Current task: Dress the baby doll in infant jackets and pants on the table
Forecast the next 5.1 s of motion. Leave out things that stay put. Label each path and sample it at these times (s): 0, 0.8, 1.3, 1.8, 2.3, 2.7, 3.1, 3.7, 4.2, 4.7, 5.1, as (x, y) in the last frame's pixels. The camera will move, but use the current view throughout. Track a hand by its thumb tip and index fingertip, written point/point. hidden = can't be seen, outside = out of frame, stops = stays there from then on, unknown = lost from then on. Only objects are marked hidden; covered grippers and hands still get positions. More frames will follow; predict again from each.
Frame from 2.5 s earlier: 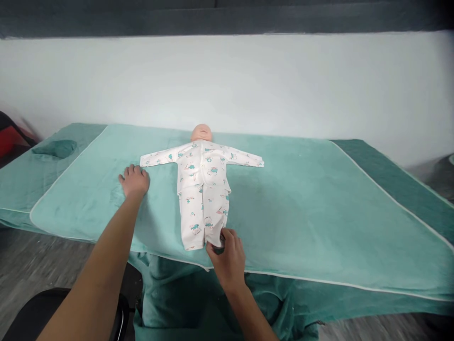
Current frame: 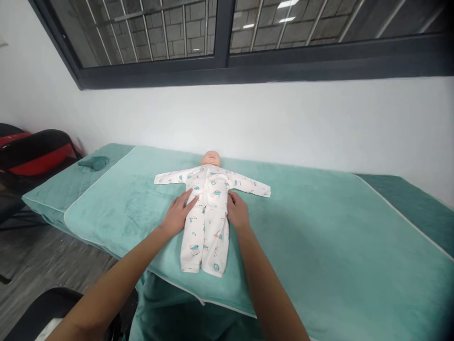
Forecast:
cream baby jacket with faint print: hidden outside outside (83, 323) (163, 236) (189, 230) (266, 211) (263, 195) stops
cream baby pants with faint print: hidden hidden hidden hidden (194, 257) (193, 241) (275, 216) (276, 210) stops
left hand: (192, 213)/(198, 198) (176, 233)/(186, 221) outside unknown
right hand: (228, 195)/(224, 193) (225, 206)/(223, 197) (225, 255)/(230, 233) (230, 254)/(230, 238) (187, 278)/(201, 213) (209, 218)/(207, 206) (273, 218)/(289, 206) (211, 162)/(213, 168) (217, 167)/(213, 159) (215, 167)/(211, 168) (214, 169)/(213, 170)

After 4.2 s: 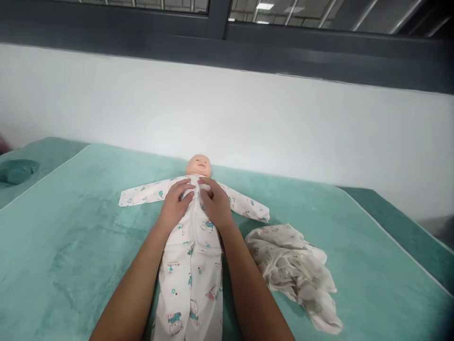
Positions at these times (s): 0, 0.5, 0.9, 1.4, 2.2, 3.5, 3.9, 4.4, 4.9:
baby doll: (196, 208) (196, 208) (196, 208) (196, 208) (196, 208) (196, 208) (190, 210) (196, 208) (209, 205)
white baby jacket with teal print: (195, 216) (195, 216) (196, 217) (193, 219) (207, 219) (231, 210) (231, 211) (234, 209) (173, 214)
left hand: (192, 193)/(196, 188) (196, 196)/(198, 193) (198, 196)/(199, 195) (197, 211)/(200, 207) (195, 200)/(193, 197) (159, 186)/(165, 181) (159, 187)/(165, 181) (157, 187)/(164, 182) (149, 189)/(155, 184)
right hand: (206, 190)/(201, 178) (204, 190)/(198, 191) (202, 194)/(200, 194) (200, 203)/(208, 213) (205, 192)/(212, 190) (178, 187)/(177, 180) (167, 193)/(170, 186) (176, 186)/(177, 186) (197, 178)/(193, 176)

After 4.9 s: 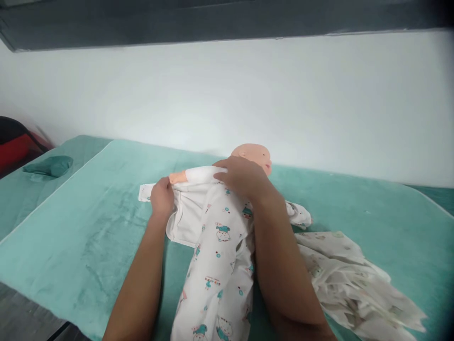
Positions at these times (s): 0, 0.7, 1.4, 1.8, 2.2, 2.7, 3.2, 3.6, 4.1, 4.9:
baby doll: (231, 204) (218, 208) (216, 205) (213, 200) (196, 195) (202, 199) (203, 205) stops
white baby jacket with teal print: (190, 210) (266, 210) (261, 231) (261, 235) (255, 223) (260, 235) stops
white baby pants with teal print: (216, 275) (216, 275) (216, 275) (216, 275) (216, 275) (216, 275) (198, 282) (194, 297) (198, 308) (199, 311)
left hand: (166, 183)/(172, 179) (179, 191)/(185, 175) (248, 196)/(252, 194) (251, 198)/(252, 185) (226, 175)/(228, 164) (232, 191)/(235, 187) (201, 195)/(196, 189) (189, 200)/(185, 213) (179, 232)/(176, 237) (179, 248)/(175, 242)
right hand: (216, 173)/(212, 170) (219, 176)/(212, 174) (260, 193)/(255, 185) (266, 192)/(260, 183) (271, 197)/(265, 187) (260, 185)/(255, 176) (208, 200)/(214, 187) (217, 208)/(231, 221) (229, 238)/(235, 241) (231, 257)/(233, 255)

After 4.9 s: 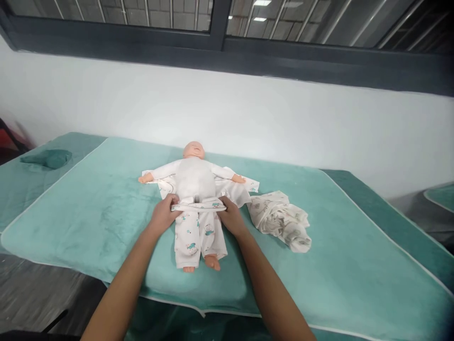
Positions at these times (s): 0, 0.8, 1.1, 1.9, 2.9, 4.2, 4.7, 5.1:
baby doll: (195, 183) (195, 183) (195, 183) (195, 183) (195, 183) (137, 171) stops
white baby jacket with teal print: (231, 190) (231, 190) (231, 190) (231, 190) (231, 190) (231, 190) (198, 192) (199, 209)
white baby pants with teal print: (199, 231) (202, 246) (204, 254) (203, 299) (154, 250) (153, 236) (151, 241) (149, 244)
left hand: (180, 210)/(177, 206) (194, 282)/(190, 234) (194, 269)/(197, 248) (182, 307)/(160, 293) (150, 183)/(147, 173) (124, 174)/(125, 174) (150, 212)/(172, 197) (158, 204)/(168, 203)
right hand: (216, 209)/(217, 209) (209, 281)/(214, 233) (213, 266)/(224, 257) (259, 337)/(278, 282) (158, 189)/(158, 184) (154, 147)/(160, 149) (199, 185)/(199, 183) (188, 225)/(184, 211)

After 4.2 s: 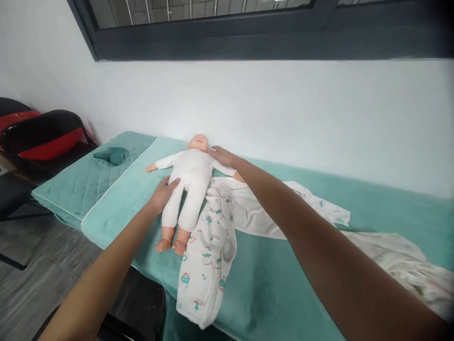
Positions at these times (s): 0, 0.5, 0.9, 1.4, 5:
white baby jacket with teal print: (259, 208) (267, 212) (283, 240) (388, 318) hidden
white baby pants with teal print: (208, 254) (206, 260) (201, 259) (287, 303) hidden
left hand: (180, 179)/(178, 177) (207, 226)/(236, 215) (215, 218)/(225, 218) (323, 272)/(336, 238) unknown
right hand: (209, 150)/(212, 151) (262, 202)/(260, 198) (256, 254)/(249, 234) (300, 279)/(281, 215) unknown

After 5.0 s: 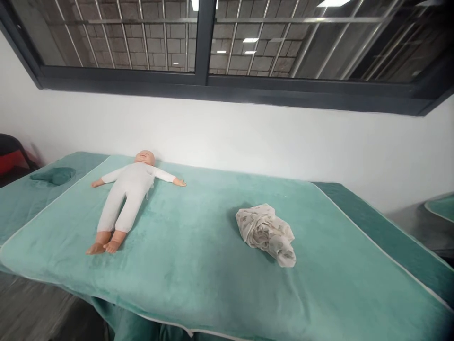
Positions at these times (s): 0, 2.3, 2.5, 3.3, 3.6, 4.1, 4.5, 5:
cream baby jacket with faint print: (261, 228) (261, 228) (261, 228) (221, 224) (205, 239) (164, 219) (159, 224) (165, 256)
cream baby pants with faint print: (282, 250) (282, 250) (282, 250) (208, 261) (237, 234) (255, 237) (295, 265) outside

